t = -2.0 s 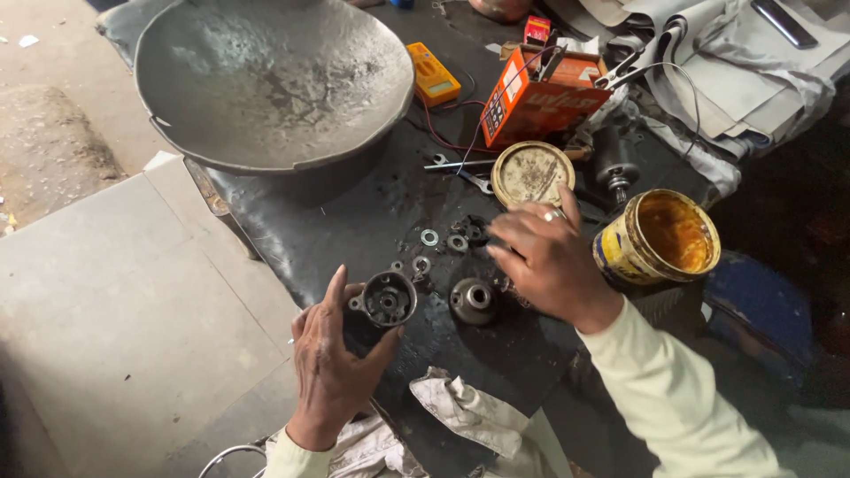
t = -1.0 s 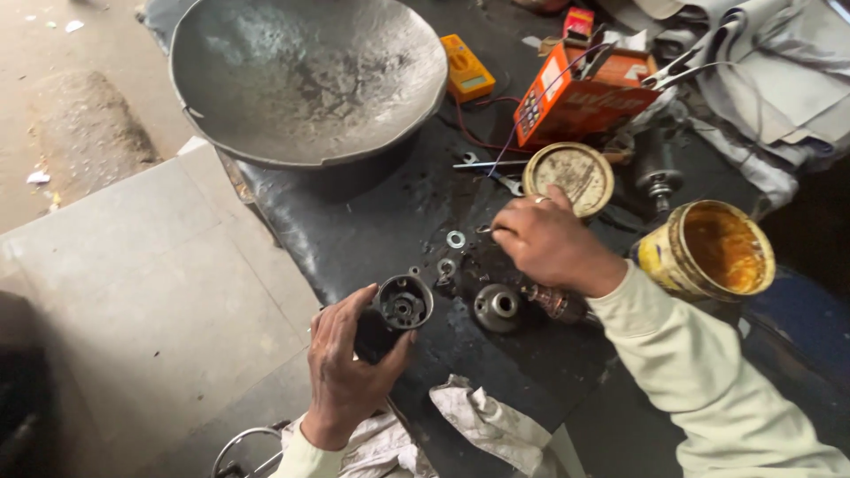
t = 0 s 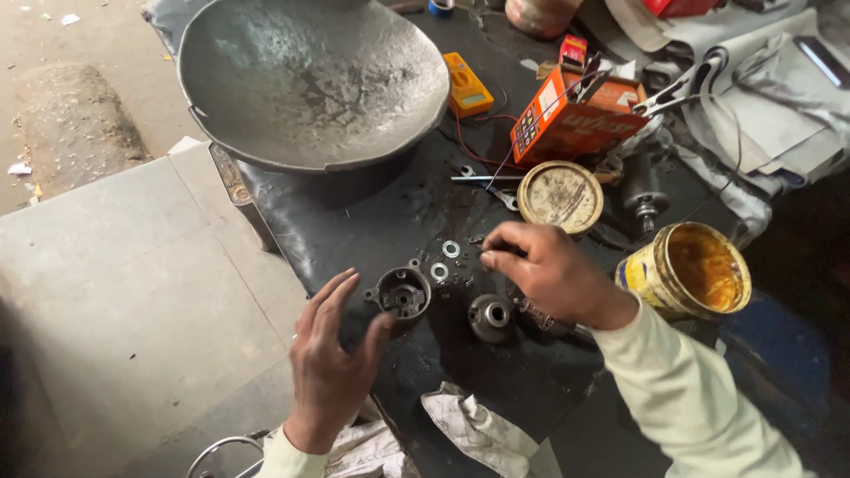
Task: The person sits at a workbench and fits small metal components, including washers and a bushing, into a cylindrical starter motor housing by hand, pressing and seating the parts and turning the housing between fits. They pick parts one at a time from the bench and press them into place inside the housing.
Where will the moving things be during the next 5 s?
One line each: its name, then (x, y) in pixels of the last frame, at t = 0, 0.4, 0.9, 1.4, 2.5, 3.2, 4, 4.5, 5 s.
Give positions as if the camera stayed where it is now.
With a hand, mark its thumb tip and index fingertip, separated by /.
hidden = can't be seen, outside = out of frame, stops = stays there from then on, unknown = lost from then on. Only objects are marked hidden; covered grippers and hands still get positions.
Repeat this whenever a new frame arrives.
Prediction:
small dark metal insert: (482, 248) (466, 358) (471, 359) (495, 348) (498, 348) (464, 307) hidden hidden hidden
left hand: (394, 327)/(363, 284) (459, 367)/(460, 358) (441, 350)/(452, 362) (430, 351)/(436, 359) (434, 362)/(439, 350) (366, 340)/(375, 332) (381, 291)/(384, 283) (390, 296)/(395, 284) (386, 297)/(391, 285)
right hand: (485, 264)/(487, 256) (479, 367)/(469, 363) (483, 370)/(471, 349) (493, 361)/(490, 343) (505, 357)/(500, 336) (473, 314)/(474, 303) (411, 295)/(403, 290) (415, 289)/(401, 285) (410, 291)/(393, 281)

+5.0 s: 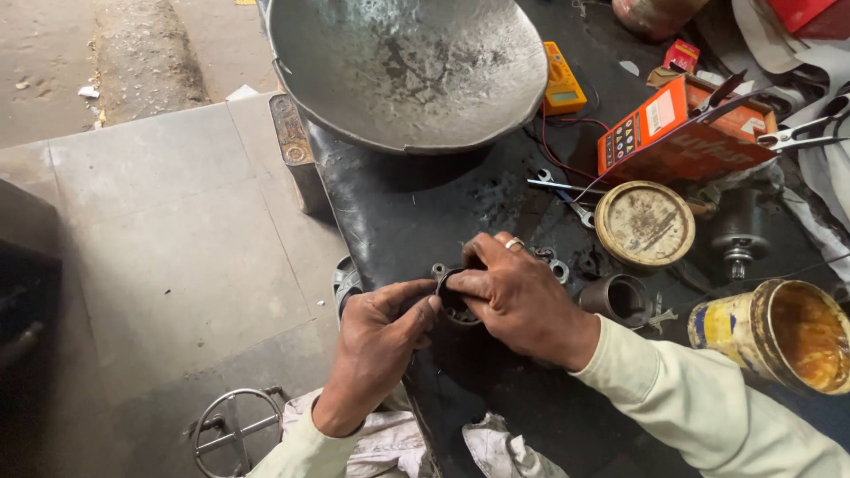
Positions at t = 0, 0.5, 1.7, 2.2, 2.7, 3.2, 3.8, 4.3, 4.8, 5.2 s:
right hand: (462, 300)/(446, 286) (501, 306)/(485, 285) (515, 322)/(467, 278) (490, 288)/(485, 267) (473, 298)/(463, 281) (476, 308)/(465, 292) (471, 304)/(463, 288) (473, 305)/(461, 292) (514, 310)/(475, 286) (499, 318)/(464, 295)

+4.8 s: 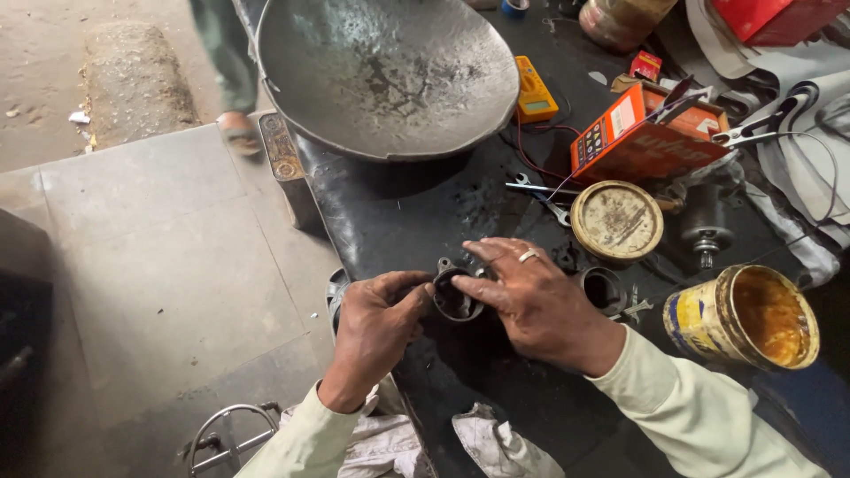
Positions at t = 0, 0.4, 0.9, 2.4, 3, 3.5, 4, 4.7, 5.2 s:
round metal starter motor end housing: (457, 295) (458, 295) (460, 295) (462, 313) (462, 312) stops
small dark metal insert: hidden hidden hidden (517, 324) (513, 312) (509, 303) (533, 322) (543, 346) (517, 371)
left hand: (431, 286)/(433, 280) (432, 286)/(432, 284) (432, 287)/(428, 281) (465, 348)/(440, 266) (463, 348)/(456, 278) (467, 343)/(454, 275) (468, 341)/(453, 276) (475, 348)/(445, 274) (509, 372)/(510, 372)
right hand: (498, 293)/(461, 272) (485, 302)/(451, 282) (486, 315)/(461, 281) (527, 330)/(521, 314) (473, 323)/(474, 316) (519, 313)/(511, 303) (542, 340)/(535, 320) (553, 358)/(548, 341) (528, 386)/(522, 365)

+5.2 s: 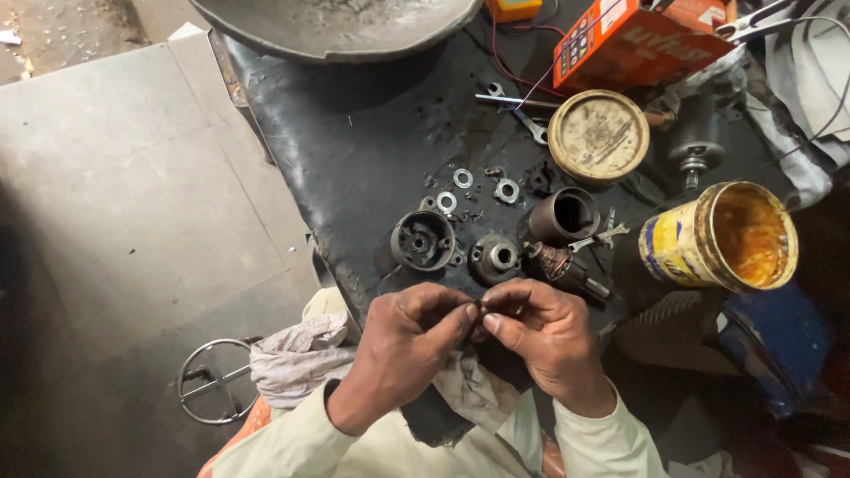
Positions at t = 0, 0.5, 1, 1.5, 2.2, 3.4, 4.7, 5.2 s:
round metal starter motor end housing: (424, 240) (424, 240) (424, 240) (424, 240) (424, 240) (426, 233) (434, 226) (427, 228)
small dark metal insert: (479, 308) (469, 311) (472, 312) (473, 313) (462, 300) hidden (453, 221) (484, 234)
left hand: (468, 309)/(472, 309) (456, 306)/(464, 323) (459, 313)/(465, 328) (463, 313)/(467, 321) (448, 300)/(455, 310) (430, 267)/(386, 187) (433, 268)/(406, 202) (436, 266)/(404, 203)
right hand: (492, 323)/(486, 302) (478, 323)/(472, 306) (486, 318)/(480, 311) (485, 316)/(475, 316) (478, 303)/(467, 299) (428, 245)/(433, 241) (457, 235)/(455, 223) (432, 222)/(442, 223)

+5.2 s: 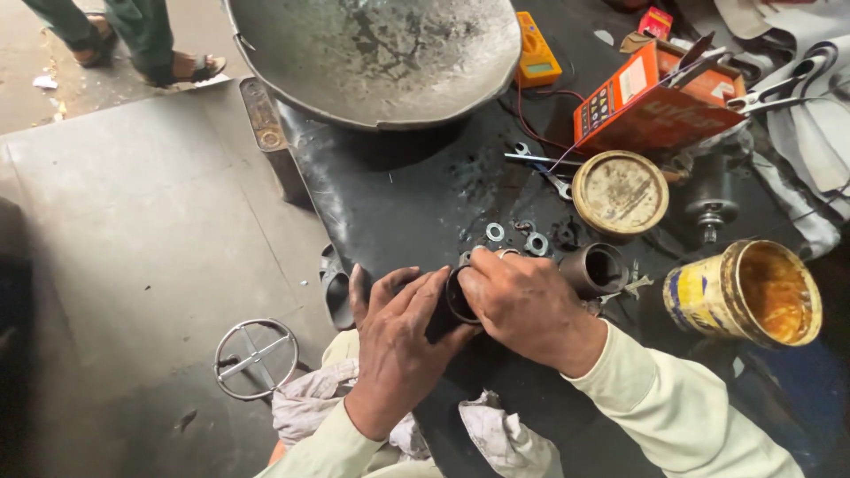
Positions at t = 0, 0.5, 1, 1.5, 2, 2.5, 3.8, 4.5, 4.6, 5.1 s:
small dark metal insert: (520, 302) (544, 313) (530, 359) (541, 380) (539, 372) (543, 374) (535, 377) (532, 375) (532, 375) (535, 368)
left hand: (472, 330)/(445, 269) (479, 344)/(441, 279) (523, 380)/(521, 352) (531, 396)/(532, 374) (533, 394)/(541, 369) (528, 374)/(537, 374) (525, 377)/(535, 392) (521, 374)/(535, 392) (522, 373)/(536, 392) (527, 375)/(532, 382)
right hand: (470, 288)/(480, 289) (555, 305)/(554, 311) (545, 358)/(542, 367) (567, 379)/(553, 380) (546, 370)/(543, 377) (558, 378)/(542, 381) (538, 390)/(544, 367) (533, 391)/(536, 369) (536, 388)/(537, 369) (550, 372)/(540, 366)

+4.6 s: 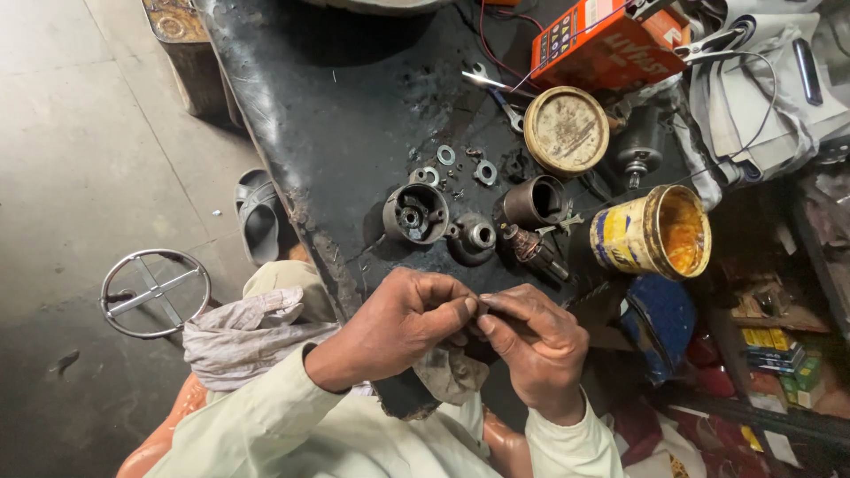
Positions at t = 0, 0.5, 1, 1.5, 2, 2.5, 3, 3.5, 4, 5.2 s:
round metal starter motor end housing: (417, 214) (417, 214) (417, 214) (417, 214) (417, 214) (417, 214) (417, 214) (421, 204) (413, 199) (430, 201)
small dark metal insert: (479, 307) (483, 301) (482, 300) (485, 303) (481, 296) (480, 302) (466, 297) (428, 199) hidden hidden
left hand: (471, 305)/(482, 323) (476, 306)/(479, 314) (478, 308)/(478, 316) (470, 302)/(472, 317) (474, 295)/(478, 312) (467, 294)/(484, 300) (460, 295)/(473, 305) (420, 250)/(380, 169) (416, 246)/(386, 156) (419, 250)/(391, 159)
right hand: (482, 320)/(485, 301) (496, 306)/(487, 299) (491, 301)/(483, 298) (505, 308)/(489, 298) (492, 303)/(485, 295) (479, 312)/(495, 295) (472, 310)/(480, 297) (443, 207)/(447, 193) (423, 208)/(417, 189) (412, 260)/(431, 197)

